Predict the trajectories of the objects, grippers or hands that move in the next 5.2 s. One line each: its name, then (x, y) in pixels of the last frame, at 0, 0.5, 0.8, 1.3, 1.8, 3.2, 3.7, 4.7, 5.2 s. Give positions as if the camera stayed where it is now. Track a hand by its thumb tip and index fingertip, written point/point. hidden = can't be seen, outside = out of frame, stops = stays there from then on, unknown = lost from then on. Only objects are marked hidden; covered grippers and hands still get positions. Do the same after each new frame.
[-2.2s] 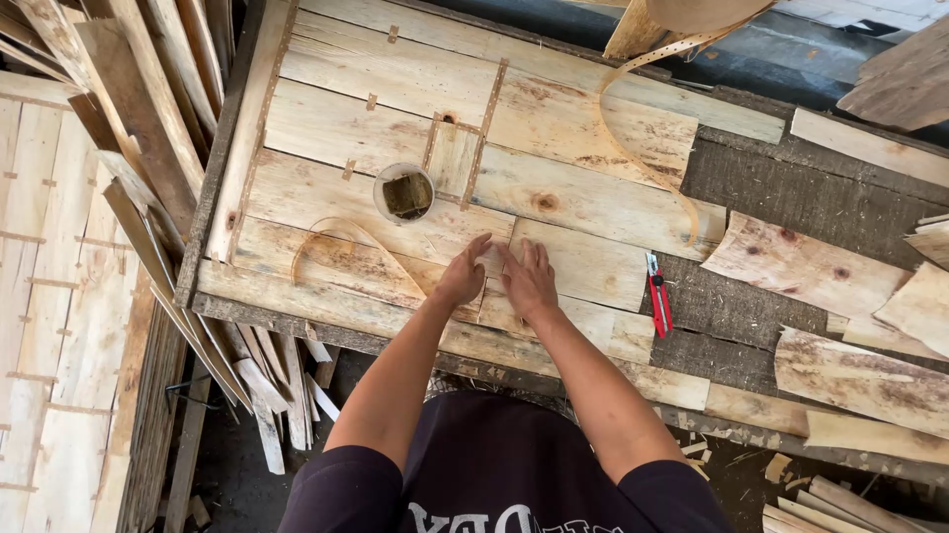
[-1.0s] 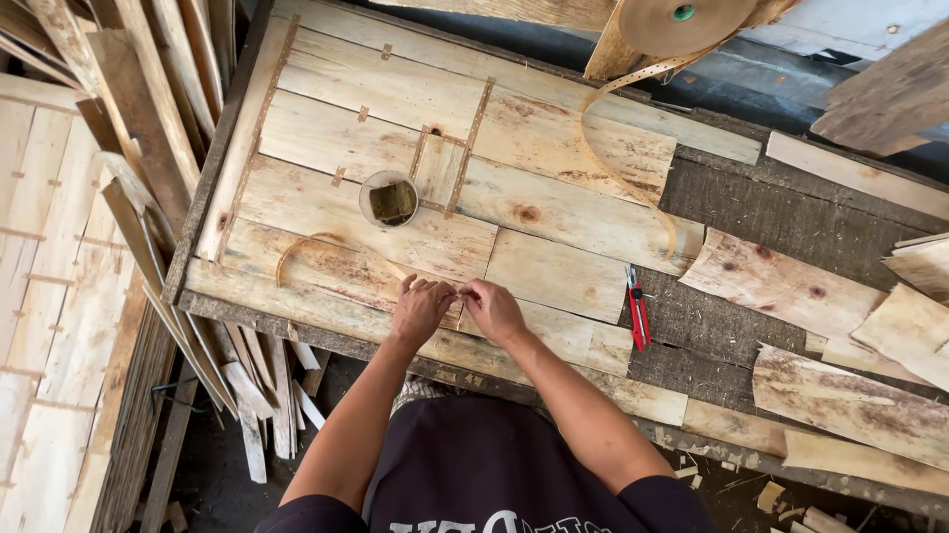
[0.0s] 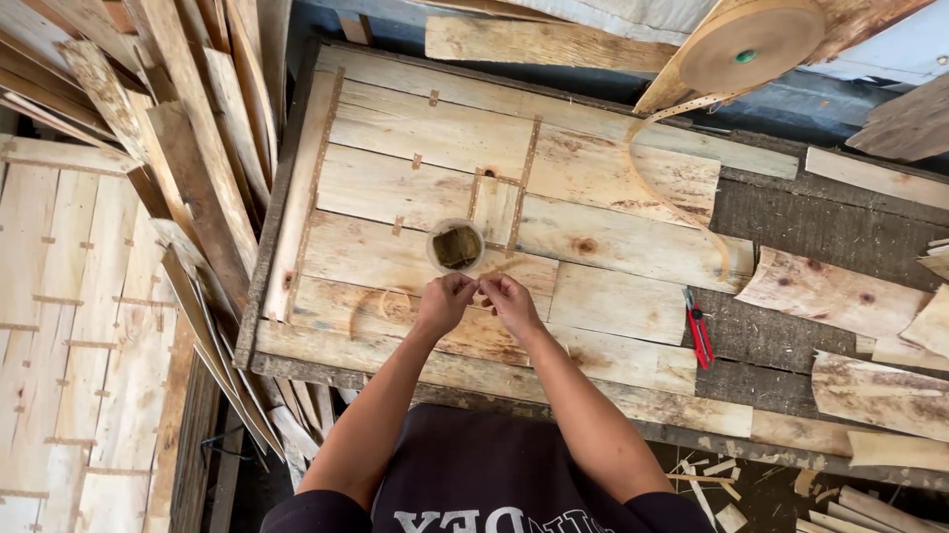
strip of brown paper tape: (420, 295) (418, 289) (416, 284) (411, 287) (408, 294) (402, 334) (406, 334) (463, 347) (528, 360)
left hand: (475, 283)/(472, 288) (455, 273)/(448, 285) (445, 262)/(438, 272) (449, 260)/(441, 274) (444, 270)/(439, 283) (405, 332)/(400, 343) (406, 336)/(406, 346) (462, 351)/(454, 359) (528, 342)/(513, 351)
right hand: (485, 282)/(480, 283) (465, 259)/(467, 262) (455, 251)/(486, 241) (445, 256)/(484, 244) (452, 248)/(488, 246) (462, 248)/(492, 246) (465, 241)/(486, 237) (520, 250)/(522, 249) (570, 268)/(574, 267)

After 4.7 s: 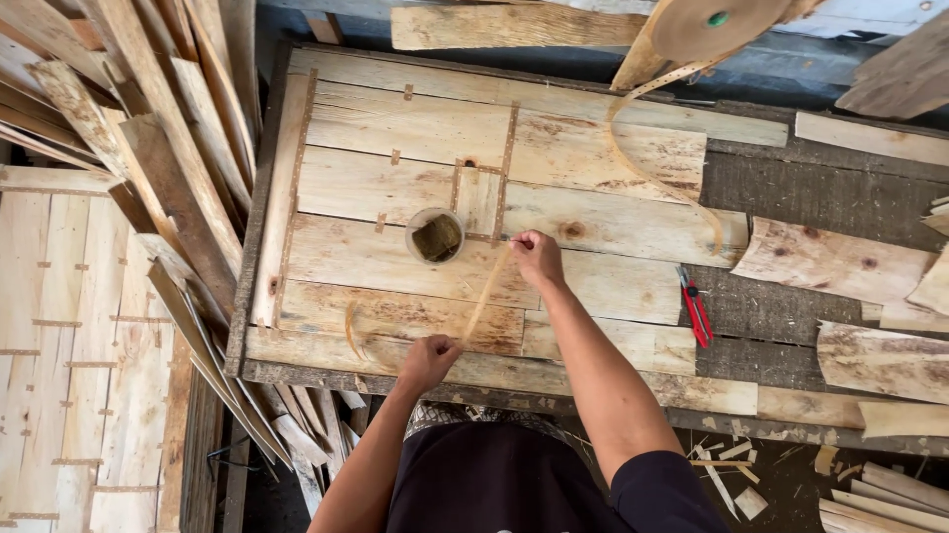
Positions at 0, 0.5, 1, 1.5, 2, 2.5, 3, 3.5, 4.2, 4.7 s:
strip of brown paper tape: (460, 343) (525, 352) (534, 352) (534, 354) (533, 349) (532, 346) (539, 328) (539, 328) (543, 334) (534, 339)
left hand: (459, 347)/(452, 355) (524, 334)/(510, 344) (529, 281)/(535, 251) (536, 277)/(535, 252) (536, 275)/(538, 246) stops
right hand: (512, 243)/(513, 242) (562, 258)/(567, 258) (565, 262)/(569, 262) (559, 258)/(563, 257) (555, 252)/(561, 251) (550, 243)/(555, 242) (566, 210)/(570, 207) (568, 219)/(569, 219) (567, 246)/(570, 249) (548, 271)/(551, 273)

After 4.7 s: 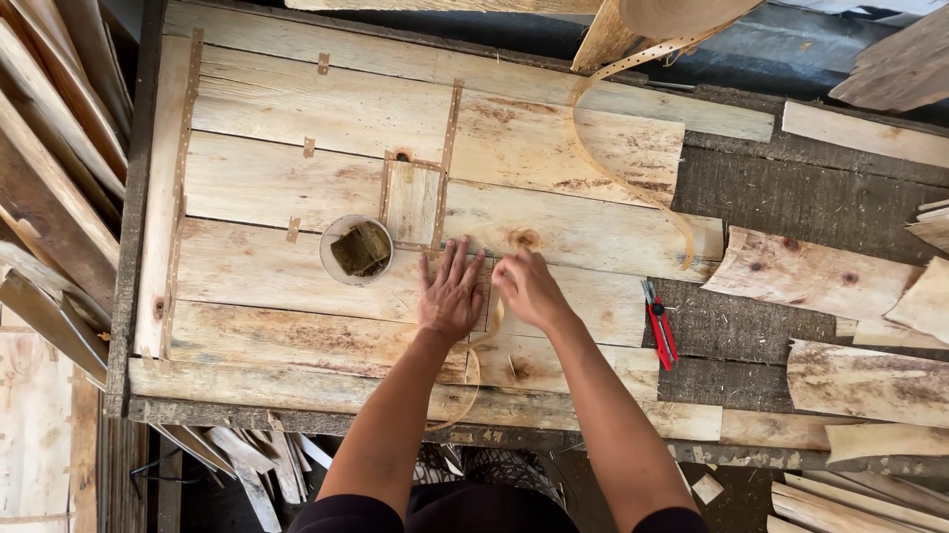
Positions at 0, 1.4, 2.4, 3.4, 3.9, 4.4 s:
right hand: (495, 284)/(498, 286) (493, 249)/(497, 247) (491, 242)/(506, 235) (493, 253)/(511, 250) (487, 258)/(514, 246) (486, 265)/(514, 245)

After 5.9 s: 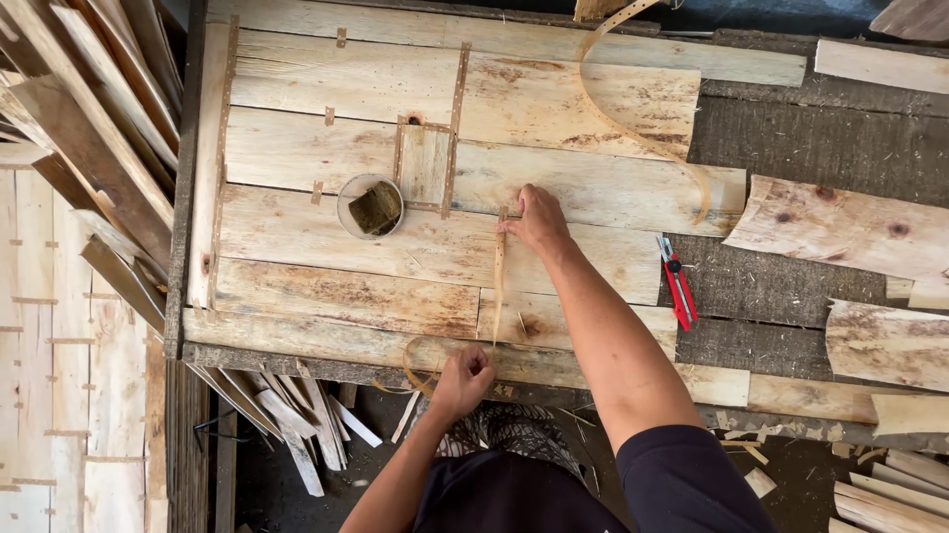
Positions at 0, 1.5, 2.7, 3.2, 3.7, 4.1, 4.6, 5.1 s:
left hand: (486, 370)/(481, 374) (492, 348)/(468, 356) (485, 272)/(484, 235) (485, 272)/(484, 235) (483, 271)/(484, 234) (483, 271)/(493, 239) stops
right hand: (495, 230)/(523, 208) (497, 229)/(524, 208) (495, 241)/(518, 212) (493, 253)/(515, 212) (496, 268)/(515, 217) (501, 261)/(515, 223) (497, 223)/(530, 239) (497, 222)/(539, 226)

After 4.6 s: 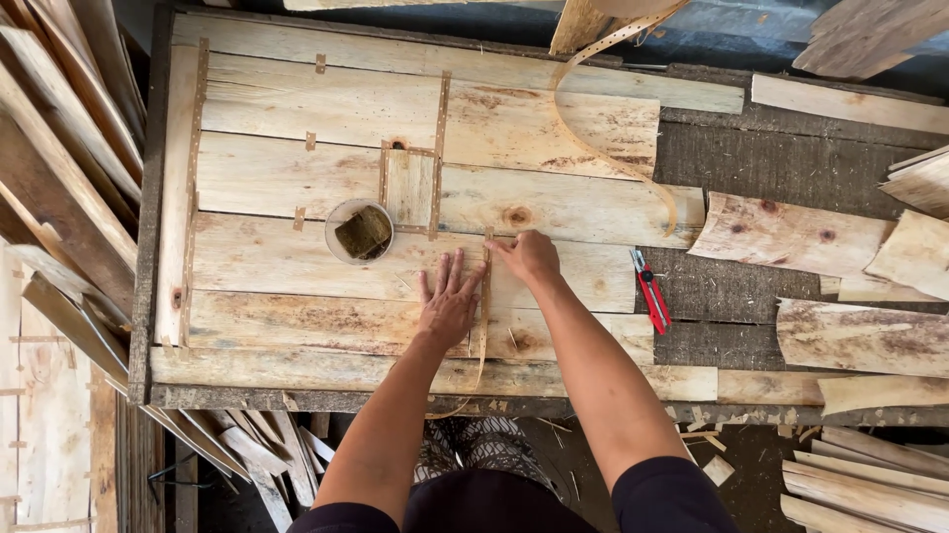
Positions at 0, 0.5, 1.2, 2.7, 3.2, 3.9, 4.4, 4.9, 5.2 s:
strip of brown paper tape: (483, 348) (483, 346) (482, 349) (485, 349) (486, 348) (482, 345) (483, 353) (494, 358) (500, 356)
left hand: (475, 292)/(485, 262) (477, 291)/(484, 261) (475, 293)/(483, 263) (475, 294)/(473, 256) (475, 293)/(473, 254) (483, 362)/(474, 363) (481, 369)/(472, 368) (499, 366)/(501, 372) (505, 369)/(500, 370)
right hand: (485, 245)/(518, 259) (483, 243)/(523, 245) (482, 225)/(509, 230) (488, 330)/(506, 271) (482, 314)/(507, 285) (482, 316)/(512, 275) (496, 298)/(513, 300) (487, 309)/(513, 310) (485, 307)/(511, 307)

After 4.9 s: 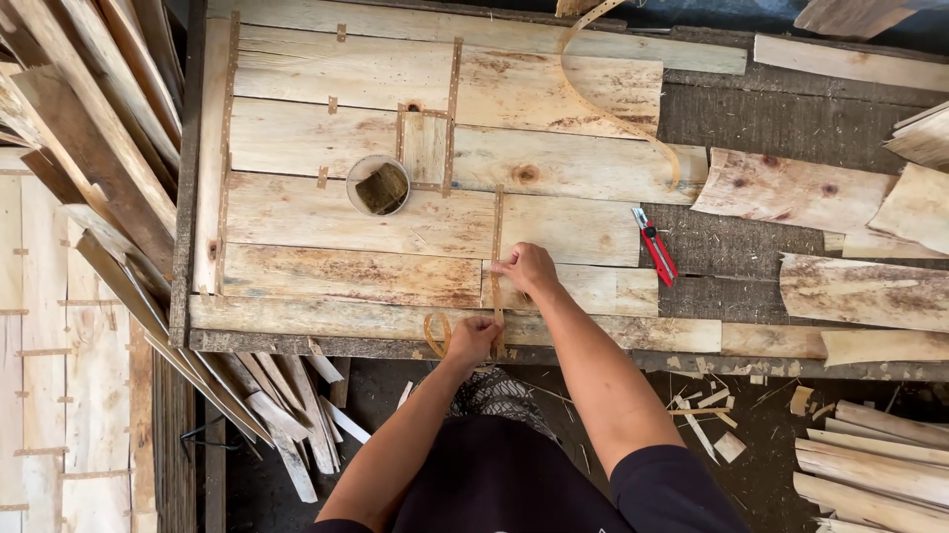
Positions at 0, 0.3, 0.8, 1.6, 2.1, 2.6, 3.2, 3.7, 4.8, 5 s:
strip of brown paper tape: (497, 314) (502, 312) (493, 308) (489, 297) (500, 296) (479, 304) (433, 296) (447, 307) (516, 288) (494, 285)
left hand: (502, 322)/(503, 330) (506, 322)/(501, 324) (506, 325)/(501, 330) (493, 292)/(497, 301) (521, 300)/(516, 310) (490, 309)/(491, 320) (434, 301)/(434, 309) (458, 317)/(452, 302) (523, 280)/(521, 283) (500, 279)/(499, 280)
right hand: (490, 268)/(515, 269) (488, 268)/(513, 267) (489, 270)/(518, 265) (487, 269)/(515, 269) (487, 273)/(518, 265) (490, 267)/(511, 264) (480, 300)/(505, 257) (479, 302)/(504, 259) (645, 256)/(665, 233) (644, 257)/(662, 235)

